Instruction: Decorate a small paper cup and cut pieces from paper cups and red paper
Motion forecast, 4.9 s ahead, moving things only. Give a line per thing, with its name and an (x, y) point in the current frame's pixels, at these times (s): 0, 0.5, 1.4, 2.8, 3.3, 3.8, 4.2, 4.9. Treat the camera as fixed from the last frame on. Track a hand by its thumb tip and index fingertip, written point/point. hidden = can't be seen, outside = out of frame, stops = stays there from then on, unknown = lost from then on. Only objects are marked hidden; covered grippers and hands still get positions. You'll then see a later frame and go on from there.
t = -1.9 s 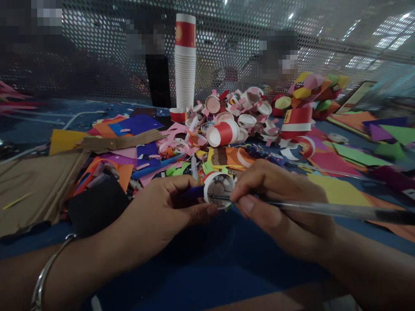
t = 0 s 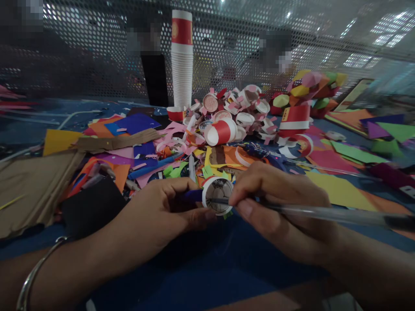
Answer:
small decorated paper cup: (217, 195) (219, 197) (214, 187) (211, 183) (215, 189) (216, 189) (217, 189) (222, 196)
clear pen with black cap: (311, 213) (313, 213) (313, 212) (313, 206) (313, 205) (314, 208) (315, 207) (326, 212)
left hand: (222, 223)/(221, 203) (223, 223)/(218, 208) (218, 210)/(212, 196) (217, 202)/(209, 186) (224, 209)/(216, 192) (222, 211)/(216, 192) (223, 216)/(217, 191) (230, 222)/(224, 196)
right hand: (240, 202)/(236, 209) (241, 202)/(237, 213) (244, 204)/(237, 211) (245, 198)/(237, 205) (245, 196)/(239, 205) (245, 198)/(238, 205) (248, 200)/(241, 208) (249, 204)/(243, 214)

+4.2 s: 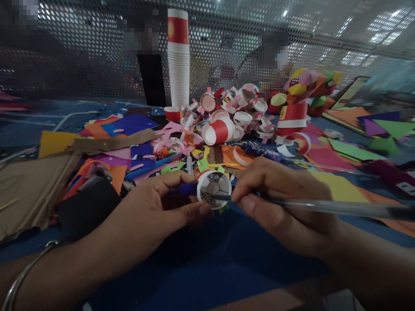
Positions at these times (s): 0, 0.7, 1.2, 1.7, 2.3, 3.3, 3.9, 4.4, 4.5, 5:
small decorated paper cup: (214, 189) (219, 196) (219, 196) (218, 195) (218, 188) (219, 185) stops
clear pen with black cap: (311, 206) (322, 211) (324, 216) (321, 217) (323, 221) (326, 219) (325, 217) (325, 212) (324, 221) (322, 215)
left hand: (220, 216)/(214, 191) (227, 222)/(222, 196) (226, 221)/(219, 198) (225, 218)/(222, 196) (222, 207)/(217, 190) (218, 196)/(223, 192) (219, 196)/(216, 197) (219, 204)/(217, 196) (221, 202)/(218, 197) (220, 197)/(214, 199)
right hand: (245, 199)/(238, 208) (245, 204)/(239, 214) (245, 203)/(237, 213) (245, 204)/(239, 216) (248, 209)/(244, 222) (251, 208)/(246, 221) (250, 202)/(242, 212) (252, 204)/(243, 214) (250, 205)/(241, 214) (253, 204)/(246, 214)

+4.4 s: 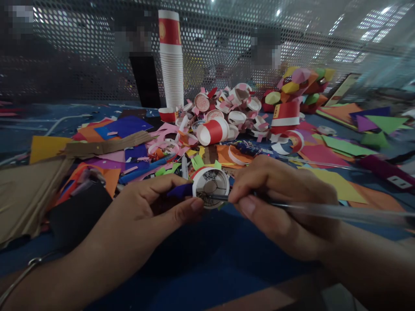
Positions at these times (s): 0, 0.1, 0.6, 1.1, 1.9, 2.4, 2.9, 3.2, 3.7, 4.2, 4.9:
small decorated paper cup: (211, 187) (210, 187) (209, 185) (207, 186) (206, 186) (208, 186) (210, 189) (212, 193) (208, 191) (198, 179) (194, 182)
clear pen with black cap: (310, 210) (310, 219) (308, 214) (309, 204) (309, 211) (309, 210) (307, 213) (309, 213) (310, 210) (310, 190) (293, 173)
left hand: (211, 205)/(209, 197) (213, 204)/(210, 198) (212, 199)/(207, 200) (209, 199)/(205, 198) (209, 196)/(203, 196) (210, 198)/(208, 196) (217, 203)/(213, 194) (216, 202)/(216, 196) (211, 204)/(207, 196) (199, 183)/(197, 178) (194, 178)/(195, 177)
right hand: (243, 204)/(233, 215) (240, 205)/(231, 215) (243, 204)/(236, 214) (243, 196)/(236, 206) (243, 197)/(234, 207) (246, 203)/(233, 214) (242, 209)/(233, 220) (244, 207)/(237, 221) (246, 200)/(239, 213) (240, 182)/(237, 186) (230, 177)/(231, 189)

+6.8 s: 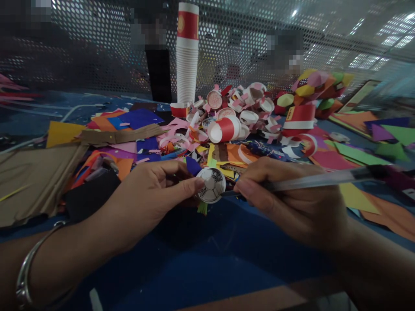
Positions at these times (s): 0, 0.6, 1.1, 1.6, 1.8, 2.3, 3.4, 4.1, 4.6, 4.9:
small decorated paper cup: (209, 185) (213, 189) (213, 185) (213, 187) (214, 190) (215, 191) (211, 185) (211, 185) (214, 197) (213, 193)
clear pen with black cap: (305, 181) (310, 188) (305, 192) (306, 191) (308, 189) (310, 189) stops
left hand: (210, 180)/(210, 184) (215, 183)/(210, 189) (212, 181)/(210, 186) (214, 182)/(211, 187) (215, 186)/(213, 190) (214, 185)/(211, 191) (212, 182)/(210, 187) (212, 182)/(210, 187) (215, 187)/(211, 195) (214, 185)/(210, 191)
right hand: (239, 185)/(246, 199) (238, 188)/(245, 203) (235, 194)/(243, 209) (237, 193)/(243, 206) (238, 190)/(246, 205) (238, 190)/(246, 205) (240, 188)/(245, 202) (240, 188)/(246, 204) stops

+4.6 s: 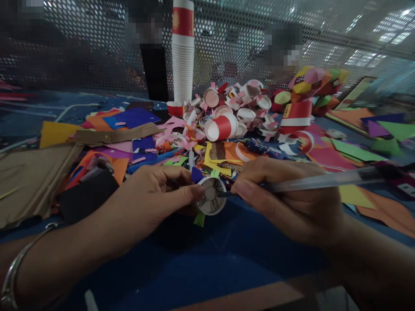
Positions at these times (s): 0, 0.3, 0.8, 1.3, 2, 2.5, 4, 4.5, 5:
small decorated paper cup: (210, 195) (209, 191) (207, 191) (207, 191) (210, 192) (210, 187) (212, 186) (212, 187) (216, 196)
clear pen with black cap: (305, 183) (306, 184) (302, 186) (301, 189) (303, 191) (301, 193) (306, 181) stops
left hand: (211, 186)/(207, 193) (210, 183)/(206, 190) (210, 184)/(205, 192) (208, 183)/(204, 191) (213, 186)/(206, 193) (211, 183)/(207, 187) (213, 183)/(205, 184) (214, 188)/(206, 187) (217, 197)/(210, 195)
right hand: (236, 186)/(242, 201) (235, 187)/(244, 202) (234, 190)/(243, 205) (232, 193)/(242, 206) (233, 192)/(237, 204) (233, 195)/(238, 208) (239, 181)/(243, 197) (235, 183)/(239, 198) (239, 180)/(243, 197)

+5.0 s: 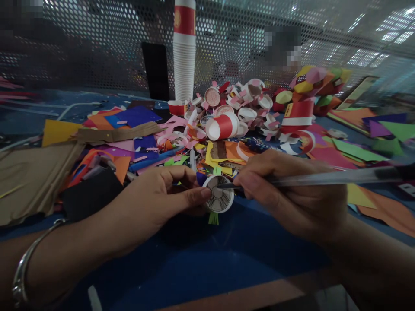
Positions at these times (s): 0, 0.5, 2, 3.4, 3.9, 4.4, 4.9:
clear pen with black cap: (309, 179) (310, 181) (310, 184) (311, 183) (310, 188) (307, 189) (309, 178)
left hand: (219, 195)/(211, 193) (216, 184)/(206, 186) (216, 184)/(205, 188) (218, 201)/(208, 197) (221, 197)/(207, 199) (217, 190)/(206, 188) (217, 194)/(207, 190)
right hand: (241, 178)/(245, 194) (240, 181)/(245, 196) (237, 182)/(241, 196) (239, 183)/(243, 197) (237, 185)/(241, 201) (236, 189)/(242, 204) (240, 180)/(246, 195)

